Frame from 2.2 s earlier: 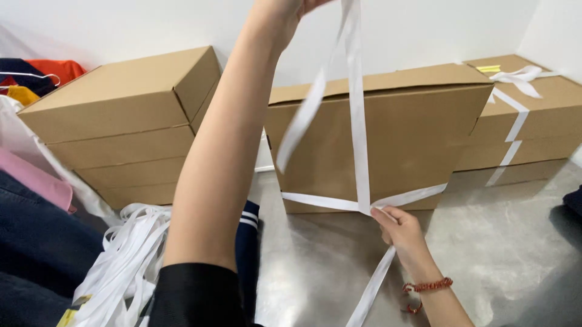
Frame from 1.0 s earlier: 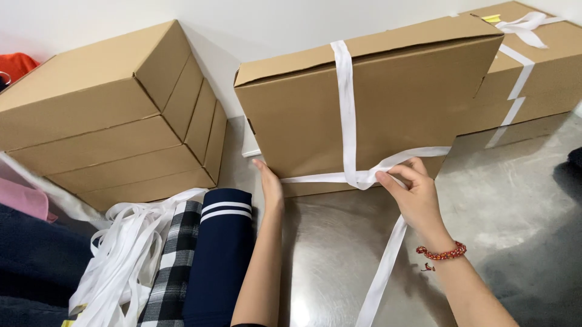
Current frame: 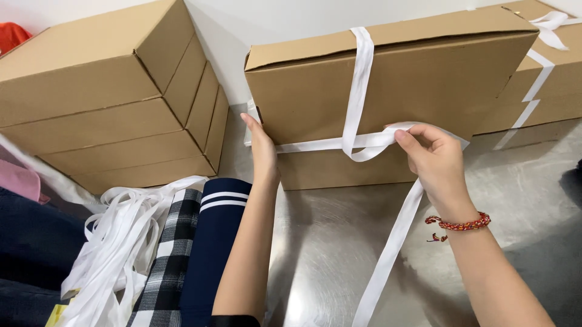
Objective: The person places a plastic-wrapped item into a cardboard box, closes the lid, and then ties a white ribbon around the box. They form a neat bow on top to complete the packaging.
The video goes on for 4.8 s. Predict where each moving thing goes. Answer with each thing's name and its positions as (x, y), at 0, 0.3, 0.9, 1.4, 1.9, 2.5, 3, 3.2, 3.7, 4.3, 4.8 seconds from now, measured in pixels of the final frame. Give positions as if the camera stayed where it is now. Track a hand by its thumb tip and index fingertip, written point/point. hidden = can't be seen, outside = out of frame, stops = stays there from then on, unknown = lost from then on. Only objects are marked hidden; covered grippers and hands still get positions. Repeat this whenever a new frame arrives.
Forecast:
white ribbon: (359, 145) (367, 148) (366, 155) (370, 162) (363, 167) (368, 171) (364, 171) (358, 177) (359, 174) (356, 178) (367, 180)
left hand: (243, 111)/(265, 108) (333, 156)/(340, 167) (337, 150)/(365, 141) (358, 151)/(371, 147) (355, 159)/(364, 152) (360, 165)/(372, 162) (361, 163)/(364, 158) (360, 161)/(349, 157) (359, 158)/(350, 144) (340, 169)/(338, 165) (381, 109)/(371, 114)
right hand: (396, 132)/(397, 137) (400, 139)/(401, 145) (408, 151)/(406, 160) (406, 160)/(407, 166) (445, 131)/(435, 128) (488, 123)/(475, 118) (373, 177)/(369, 167) (365, 191)/(374, 172) (372, 184)/(365, 185) (374, 190)/(375, 204) (375, 181)/(370, 199)

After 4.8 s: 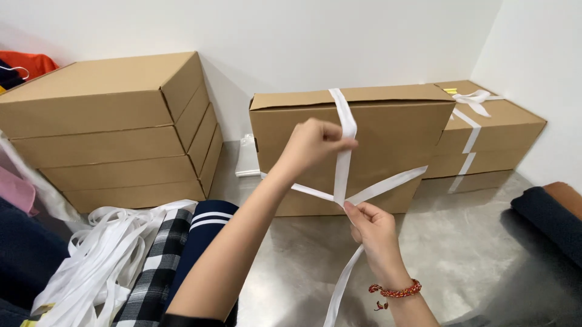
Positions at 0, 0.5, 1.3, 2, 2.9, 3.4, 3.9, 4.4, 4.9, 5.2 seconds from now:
brown cardboard box: (347, 150) (347, 150) (352, 136) (355, 137) hidden hidden hidden (325, 191) (392, 252) (396, 272)
white ribbon: (343, 202) (353, 197) (346, 168) (348, 170) (332, 152) (320, 153) (293, 185) (292, 231) (349, 229) (372, 269)
left hand: (352, 145)/(345, 149) (348, 97)/(340, 102) (339, 82)/(330, 86) (347, 83)/(343, 89) unknown
right hand: (350, 203)/(346, 219) (359, 216)/(352, 216) (344, 191)/(340, 192) (345, 204)/(344, 209) (340, 214)/(339, 211) (342, 204)/(343, 207) (348, 160)/(339, 164) (413, 117)/(396, 120) unknown

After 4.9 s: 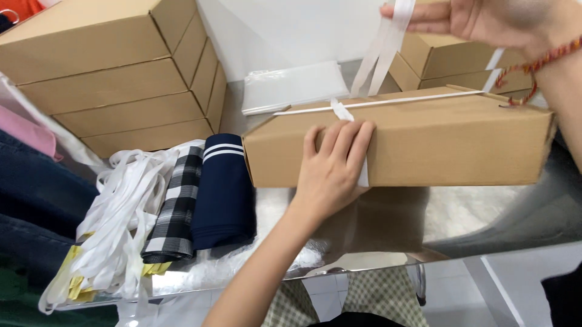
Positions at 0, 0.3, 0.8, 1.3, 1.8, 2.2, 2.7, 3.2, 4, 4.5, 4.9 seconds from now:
brown cardboard box: (396, 138) (398, 159) (390, 157) stops
white ribbon: (355, 107) (376, 136) (384, 167) (386, 147) (384, 149) (380, 144) (381, 143) (383, 144) (378, 130) (375, 128) (383, 134)
left hand: (360, 165)/(367, 120) (382, 188)/(392, 163) (388, 220)/(389, 190) (377, 176)/(371, 156) (379, 160)/(373, 143) (379, 159)/(376, 131) (373, 156)/(364, 128) (376, 149)/(360, 143) (373, 109)/(367, 118) (374, 145)/(371, 152) (383, 142)/(371, 147)

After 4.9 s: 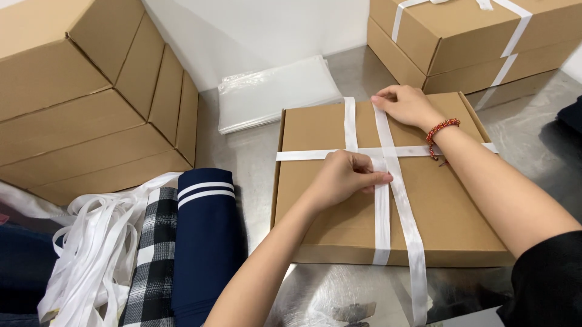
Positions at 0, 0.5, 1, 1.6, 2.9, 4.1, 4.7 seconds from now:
white ribbon: (384, 156) (385, 154) (381, 154) (379, 154) (387, 156) (395, 146) (388, 146)
left hand: (389, 181)/(374, 186) (380, 119)/(376, 123) (363, 62)/(365, 64) (347, 25)/(336, 29) (372, 135)/(366, 138) (369, 143)/(373, 144) (372, 138)/(371, 138)
right hand: (375, 104)/(377, 102) (376, 112)/(377, 93) (377, 89)/(371, 100) (363, 109)/(368, 113) (424, 284)/(461, 311) (407, 28)/(395, 26) (400, 52)/(391, 66)

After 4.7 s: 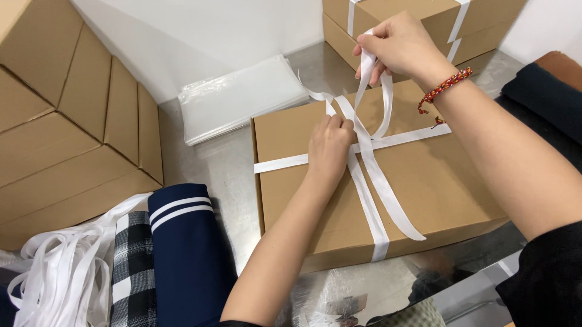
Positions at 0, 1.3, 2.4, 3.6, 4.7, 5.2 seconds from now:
white ribbon: (364, 141) (367, 124) (355, 133) (362, 137) (402, 209) (401, 202)
left hand: (347, 134)/(346, 134) (361, 22)/(367, 22) (356, 134)/(355, 131) (364, 123)/(364, 113) (429, 164)/(460, 124) (337, 144)/(376, 128)
right hand: (365, 45)/(358, 59) (382, 91)/(367, 99) (359, 118)/(361, 120) (378, 161)/(374, 156) (416, 257)/(398, 248) (465, 259)/(452, 244)

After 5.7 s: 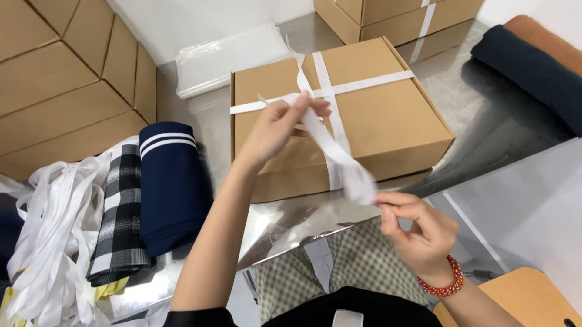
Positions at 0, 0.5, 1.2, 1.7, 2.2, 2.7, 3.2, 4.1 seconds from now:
white ribbon: (327, 132) (332, 147) (324, 102) (327, 97) (334, 107) (341, 128) (337, 118) (331, 103)
left hand: (307, 97)/(326, 111) (350, 180)/(356, 182) (302, 76)/(300, 96) (324, 95)/(320, 105) (291, 92)/(294, 101) (295, 79)/(300, 84) (312, 100)/(310, 91) (328, 77)/(316, 75)
right hand: (380, 209)/(386, 215) (371, 120)/(368, 117) (306, 78)/(307, 78) (324, 5)/outside (347, 42)/(333, 37) (349, 121)/(332, 120) (333, 107)/(324, 110) (311, 40)/(315, 44)

